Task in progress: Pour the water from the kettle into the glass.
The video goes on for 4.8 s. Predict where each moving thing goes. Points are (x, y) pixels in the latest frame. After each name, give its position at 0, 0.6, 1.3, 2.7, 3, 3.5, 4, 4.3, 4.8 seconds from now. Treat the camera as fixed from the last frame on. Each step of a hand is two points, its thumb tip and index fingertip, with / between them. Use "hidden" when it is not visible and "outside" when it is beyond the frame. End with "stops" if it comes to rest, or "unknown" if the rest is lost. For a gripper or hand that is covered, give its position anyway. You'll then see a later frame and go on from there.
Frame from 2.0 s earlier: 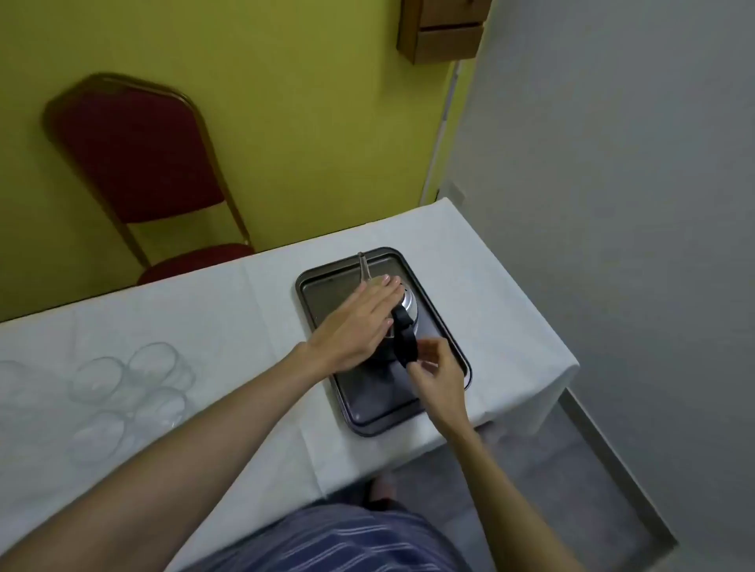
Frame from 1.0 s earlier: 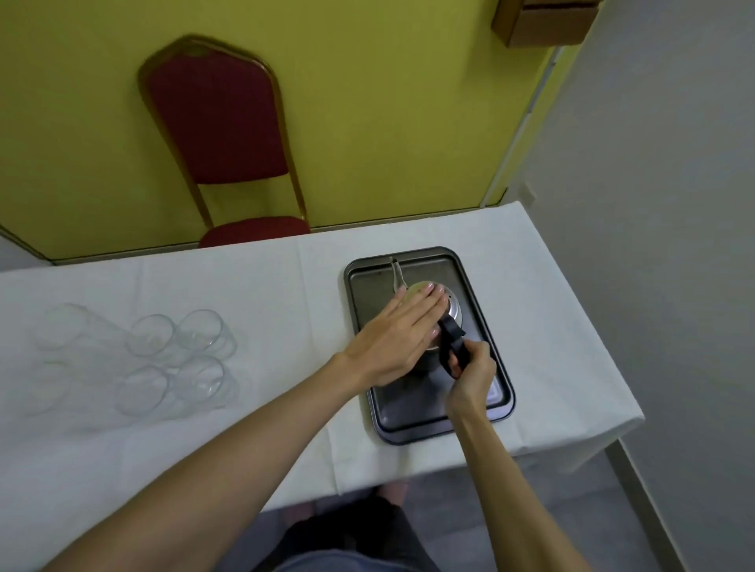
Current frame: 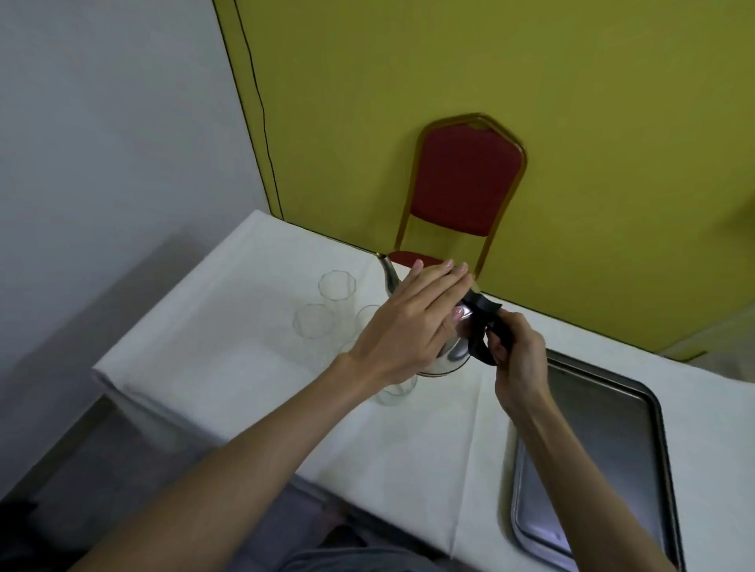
steel kettle with black handle: (439, 333) (421, 335) (423, 331) (438, 334) stops
left hand: (455, 306)/(465, 273) (409, 301)/(411, 267) (407, 296)/(410, 263) (418, 295)/(421, 260) stops
right hand: (500, 316)/(504, 334) (460, 293)/(461, 314) (455, 288)/(451, 306) (468, 282)/(460, 304) (467, 281)/(462, 302) (465, 279)/(463, 303) (466, 279)/(461, 307) (465, 280)/(460, 305) (464, 279)/(456, 303)

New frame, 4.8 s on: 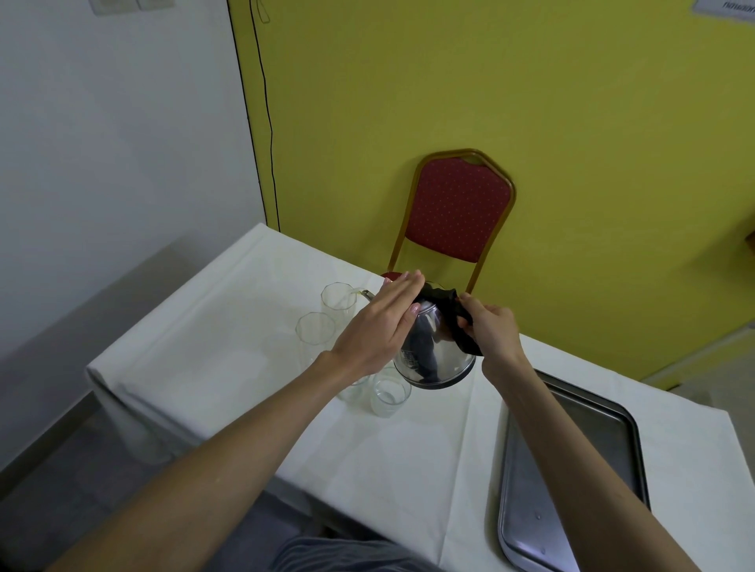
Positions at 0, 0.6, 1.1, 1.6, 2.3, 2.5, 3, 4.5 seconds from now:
steel kettle with black handle: (431, 342) (429, 341) (428, 340) (423, 339) (414, 358) (409, 364) (412, 363) (423, 359)
left hand: (416, 303)/(420, 270) (413, 302)/(417, 270) (412, 301)/(416, 269) (415, 299)/(418, 267) (403, 322)/(404, 288) (390, 330)/(390, 297) (384, 332)/(384, 300) (393, 327)/(391, 296)
right hand: (461, 293)/(453, 314) (458, 293)/(449, 319) (457, 290)/(451, 317) (459, 295)/(457, 318) (449, 307)/(456, 340) (437, 311)/(435, 341) (430, 305)/(423, 337) (437, 301)/(434, 336)

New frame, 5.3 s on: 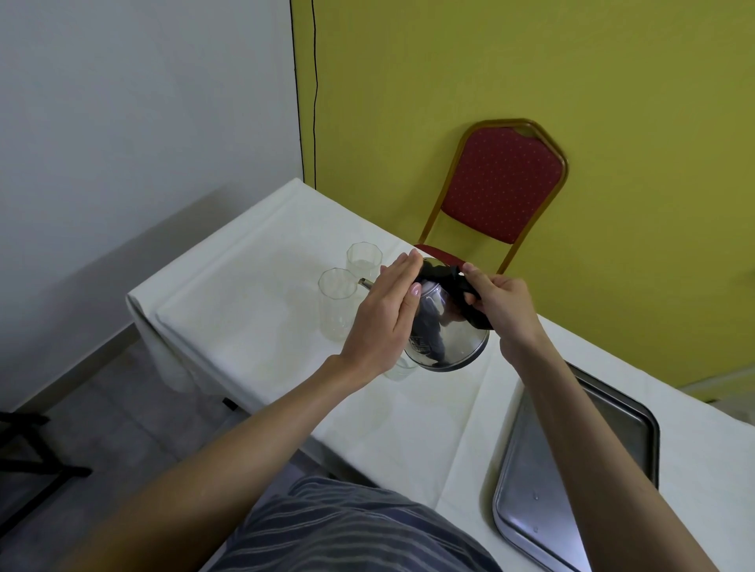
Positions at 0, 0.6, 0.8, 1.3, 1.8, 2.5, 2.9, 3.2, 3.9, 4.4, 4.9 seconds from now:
steel kettle with black handle: (441, 321) (441, 320) (441, 321) (437, 319) (438, 317) (438, 314) (435, 314) (436, 313) (429, 319) (430, 314) (471, 331)
left hand: (414, 285)/(417, 253) (412, 285)/(415, 253) (411, 286)/(414, 254) (408, 283)/(411, 251) (407, 282)/(412, 250) (405, 280)/(410, 249) (403, 279)/(407, 248) (403, 279)/(408, 247) (410, 279)/(414, 249) (438, 273)/(444, 243) (471, 290)/(480, 260)
right hand: (462, 262)/(455, 299) (462, 260)/(454, 298) (461, 261)/(453, 299) (460, 260)/(452, 298) (458, 255)/(448, 292) (457, 252)/(451, 294) (455, 256)/(451, 295) (455, 255)/(449, 294) (459, 262)/(458, 304) (485, 277)/(476, 307) (522, 291)/(514, 325)

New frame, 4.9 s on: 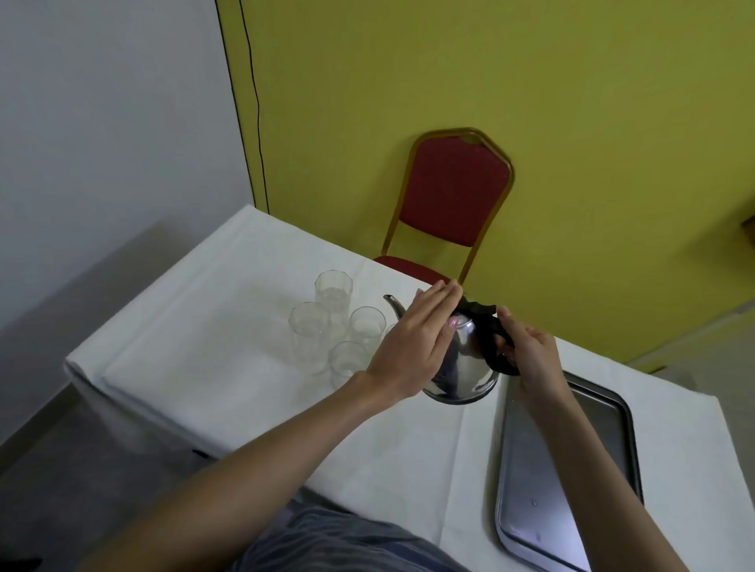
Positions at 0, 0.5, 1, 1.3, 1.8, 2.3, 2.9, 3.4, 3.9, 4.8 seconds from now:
steel kettle with black handle: (455, 356) (459, 362) (465, 362) (468, 363) (466, 359) (464, 360) (463, 360) (454, 369) (466, 380) (457, 398)
left hand: (452, 316)/(456, 283) (436, 327)/(440, 294) (439, 330)/(442, 298) (441, 330)/(444, 298) (441, 327)/(442, 294) (438, 328)/(439, 296) (440, 327)/(441, 295) (452, 331)/(456, 298) (448, 347)/(445, 308) (420, 371)/(417, 332)
right hand: (498, 308)/(497, 345) (485, 309)/(479, 342) (488, 311)/(481, 338) (492, 310)/(482, 339) (489, 308)/(482, 336) (487, 310)/(481, 339) (487, 310)/(481, 343) (495, 326)/(492, 357) (494, 320)/(498, 361) (467, 335)/(471, 374)

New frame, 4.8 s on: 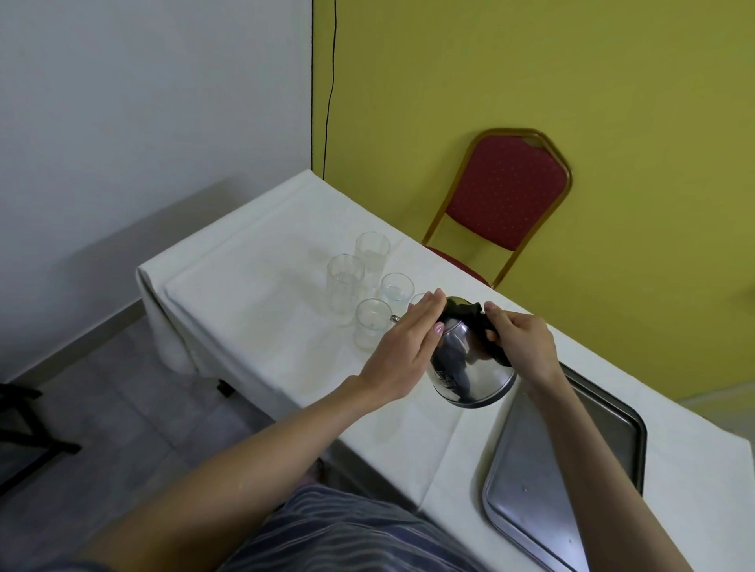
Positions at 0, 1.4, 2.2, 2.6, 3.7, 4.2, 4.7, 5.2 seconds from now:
steel kettle with black handle: (467, 356) (472, 351) (474, 360) (502, 363) (513, 352) stops
left hand: (438, 324)/(441, 290) (443, 317)/(447, 284) (482, 321)/(489, 289) (502, 325)/(509, 293) (489, 320)/(491, 289) stops
right hand: (488, 301)/(485, 339) (494, 294)/(484, 329) (527, 324)/(516, 354) (546, 327)/(540, 359) (538, 306)/(538, 345) (541, 306)/(540, 345) (540, 300)/(538, 339) (538, 299)/(535, 338)

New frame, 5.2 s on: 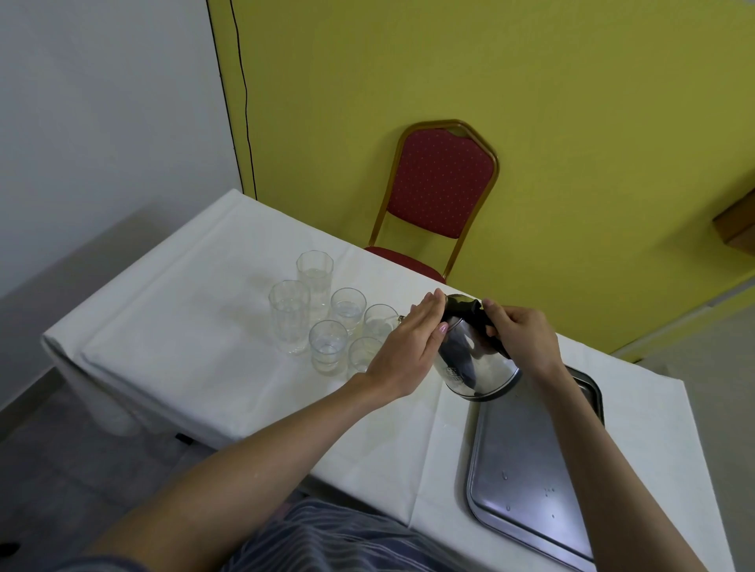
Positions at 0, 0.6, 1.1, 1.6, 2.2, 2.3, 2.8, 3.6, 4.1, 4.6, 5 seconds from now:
steel kettle with black handle: (474, 350) (473, 352) (466, 362) (463, 382) (461, 381) (462, 379) (465, 375) (467, 365) stops
left hand: (443, 322)/(440, 289) (444, 322)/(442, 288) (459, 325)/(460, 291) (461, 356)/(458, 317) (426, 367)/(421, 326) (426, 365)/(421, 326) (426, 362)/(418, 322) (426, 360)/(416, 318) stops
right hand: (487, 297)/(490, 336) (489, 300)/(493, 339) (498, 316)/(494, 354) (498, 339)/(505, 369) (465, 326)/(483, 365) (465, 324)/(483, 365) (463, 318)/(481, 359) (462, 311)/(479, 352) (466, 306)/(482, 346) (464, 304)/(484, 346) (465, 307)/(477, 346)

